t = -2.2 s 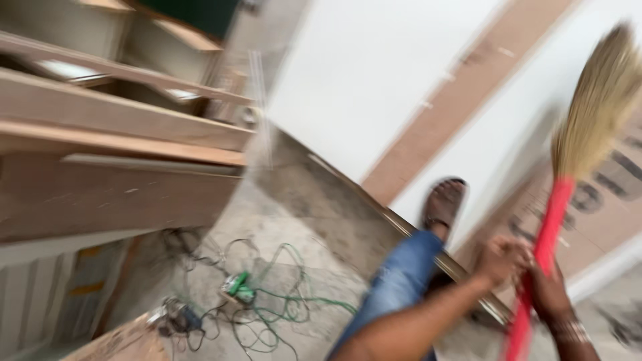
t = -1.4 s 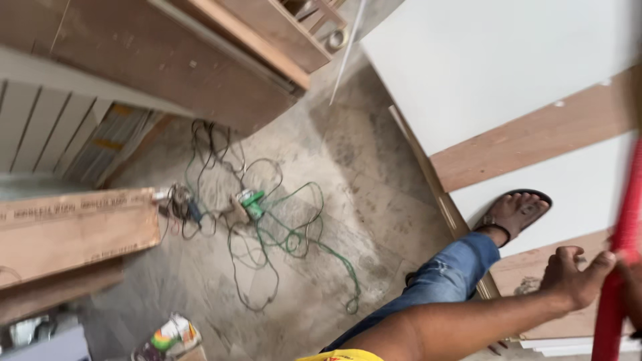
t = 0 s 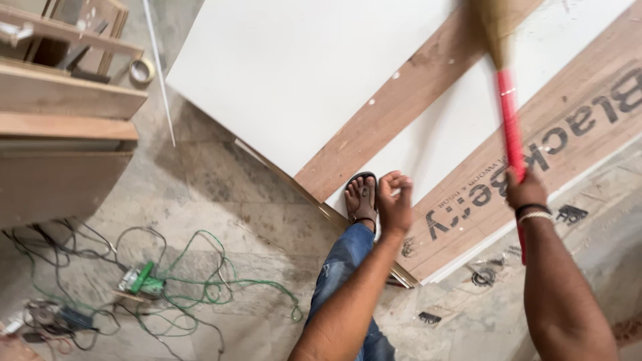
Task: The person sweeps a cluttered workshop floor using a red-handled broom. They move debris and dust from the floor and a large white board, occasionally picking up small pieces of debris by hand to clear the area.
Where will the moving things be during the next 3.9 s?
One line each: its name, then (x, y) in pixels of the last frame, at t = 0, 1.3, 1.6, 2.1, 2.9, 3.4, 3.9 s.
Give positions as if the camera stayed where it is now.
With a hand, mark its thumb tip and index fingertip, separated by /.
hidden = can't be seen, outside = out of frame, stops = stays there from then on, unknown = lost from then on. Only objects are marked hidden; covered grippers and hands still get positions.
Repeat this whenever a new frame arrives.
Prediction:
red-handled grass broom: (505, 80) (482, 253) (610, 164) (547, 204) outside outside outside
left hand: (408, 182)/(400, 176) (501, 272)/(486, 265) (479, 249)/(468, 249) (525, 268)/(509, 266) outside outside outside
right hand: (497, 160)/(505, 163) (534, 306)/(527, 319) (613, 259)/(597, 265) (575, 297)/(556, 291) outside/(634, 212) outside outside

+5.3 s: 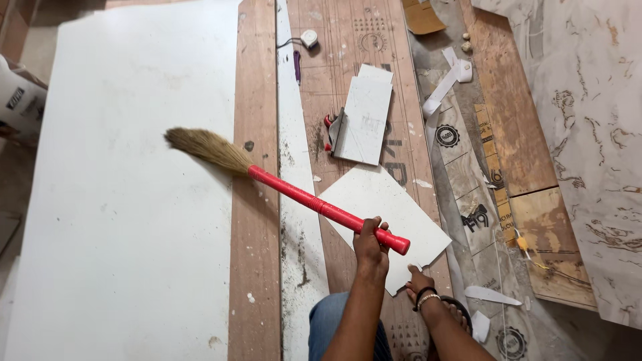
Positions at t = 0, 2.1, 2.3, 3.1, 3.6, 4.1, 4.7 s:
red-handled grass broom: (266, 178) (241, 178) (241, 182) (242, 227) (245, 218) (239, 216) (236, 210)
large squarish white laminate offcut: (386, 211) (488, 231) stops
rectangular white laminate offcut: (364, 120) (364, 120) (364, 120) (365, 127) (369, 126) (376, 129) (413, 144)
left hand: (376, 219)/(372, 218) (338, 210)/(334, 210) (336, 214)/(334, 215) (335, 324)/(336, 327) (343, 302)/(345, 304) (333, 297)/(336, 302) (319, 302)/(319, 303)
right hand: (406, 256)/(406, 269) (442, 181)/(445, 187) (426, 138)/(442, 120) (348, 185)/(350, 155) (355, 192)/(357, 169) (375, 184)/(395, 148) (407, 213)/(429, 168)

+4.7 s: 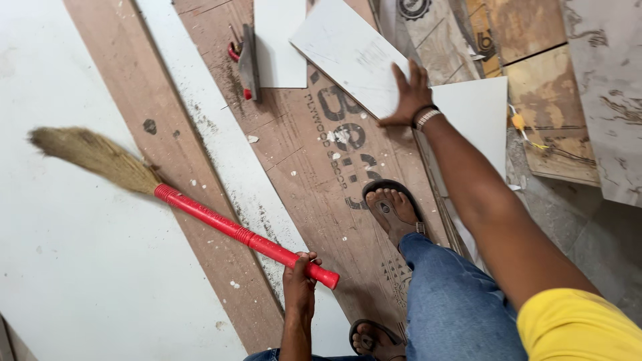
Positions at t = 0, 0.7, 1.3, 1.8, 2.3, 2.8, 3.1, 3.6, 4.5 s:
red-handled grass broom: (176, 199) (179, 195) (176, 207) (172, 204) (176, 196) (177, 194) (172, 202) (159, 201) (168, 191)
rectangular white laminate offcut: (351, 55) (443, 131) (423, 120) stops
rectangular white laminate offcut: (280, 42) (280, 42) (285, 49) (283, 41) (455, 94) (454, 121) stops
red and black hand plane: (245, 63) (245, 63) (245, 63) (245, 63) (245, 63) (245, 63) (245, 69) (308, 72) (445, 159)
left hand: (304, 256)/(305, 256) (310, 242)/(311, 241) (308, 268)/(311, 267) (304, 263)/(308, 261) (310, 244)/(313, 244) (311, 241)/(314, 243) (304, 264)/(308, 263) (291, 267)/(296, 267) (295, 243)/(297, 243)
right hand: (377, 128)/(393, 59) (443, 150)/(466, 130) (305, 72)/(311, 77) (296, 56)/(300, 61) (488, 131)/(499, 130) (370, 104)/(378, 103) (259, 99)/(277, 89) (329, 75)/(327, 90) (455, 168)/(458, 174)

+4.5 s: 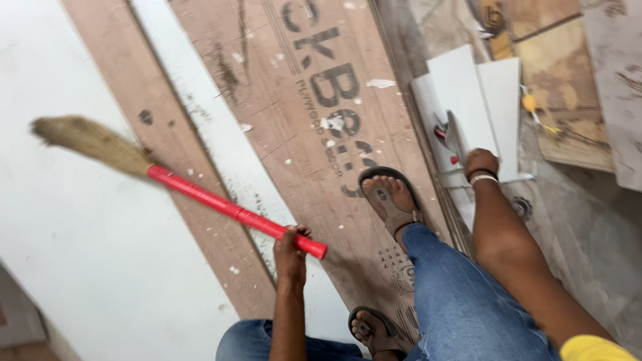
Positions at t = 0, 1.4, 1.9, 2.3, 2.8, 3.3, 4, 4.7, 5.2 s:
red-handled grass broom: (166, 178) (403, 30) (420, 121) (434, 43) outside outside outside outside outside
left hand: (292, 229)/(295, 229) (340, 231)/(324, 215) (343, 232)/(328, 217) (340, 240)/(325, 224) (335, 241)/(322, 226) (312, 254)/(298, 240) (266, 221)/(252, 216) (315, 184)/(306, 151) (294, 231)/(270, 196)
right hand: (461, 152)/(465, 158) (447, 61)/(473, 61) (473, 130)/(490, 122) (461, 106)/(460, 132) (467, 69)/(461, 93) (389, 10)/(399, 26) outside outside outside

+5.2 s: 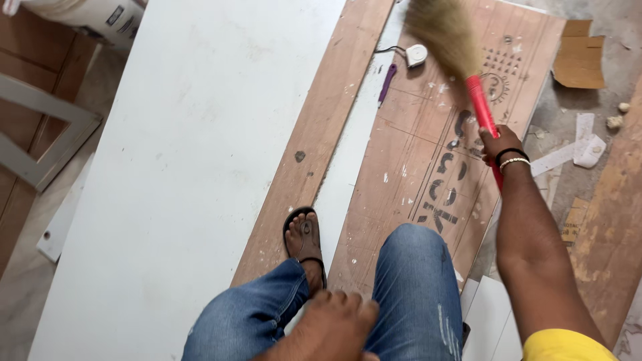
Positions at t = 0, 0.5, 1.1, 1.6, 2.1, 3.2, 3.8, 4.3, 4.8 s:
red-handled grass broom: (475, 88) (480, 127) (472, 132) (472, 135) (473, 186) outside (414, 209) (478, 309) outside
purple utility knife: (387, 84) (387, 84) (386, 83) (422, 41) hidden hidden hidden hidden hidden
left hand: (368, 359)/(362, 314) (355, 336)/(348, 295) (391, 99)/(372, 91) (418, 52)/(412, 39) (384, 156)/(388, 136) unknown
right hand: (479, 123)/(485, 126) (462, 175)/(484, 163) (453, 176)/(478, 163) (453, 178)/(478, 161) (465, 190)/(489, 171) outside (425, 130)/(403, 81) (491, 241)/(445, 184) outside/(440, 318)

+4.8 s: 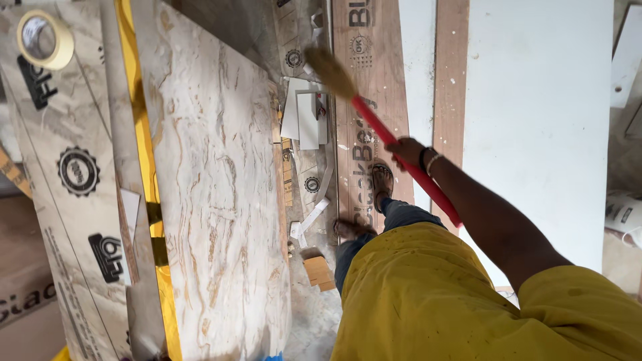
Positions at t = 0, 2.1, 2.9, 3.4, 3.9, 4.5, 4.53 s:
red-handled grass broom: (363, 108) (378, 190) (371, 112) (351, 277) (394, 205) (390, 244) (383, 244)
left hand: (183, 299)/(159, 325) (335, 127)/(341, 134) (302, 135)/(301, 132) (322, 184)/(331, 184) (326, 196)/(324, 193) (314, 241)/(311, 237) (312, 240)/(311, 237)
right hand: (382, 146)/(389, 154) (360, 144)/(361, 143) (321, 115)/(321, 114) (337, 202)/(339, 206) (358, 185)/(352, 179) (352, 238)/(354, 234) (351, 239)/(353, 235)

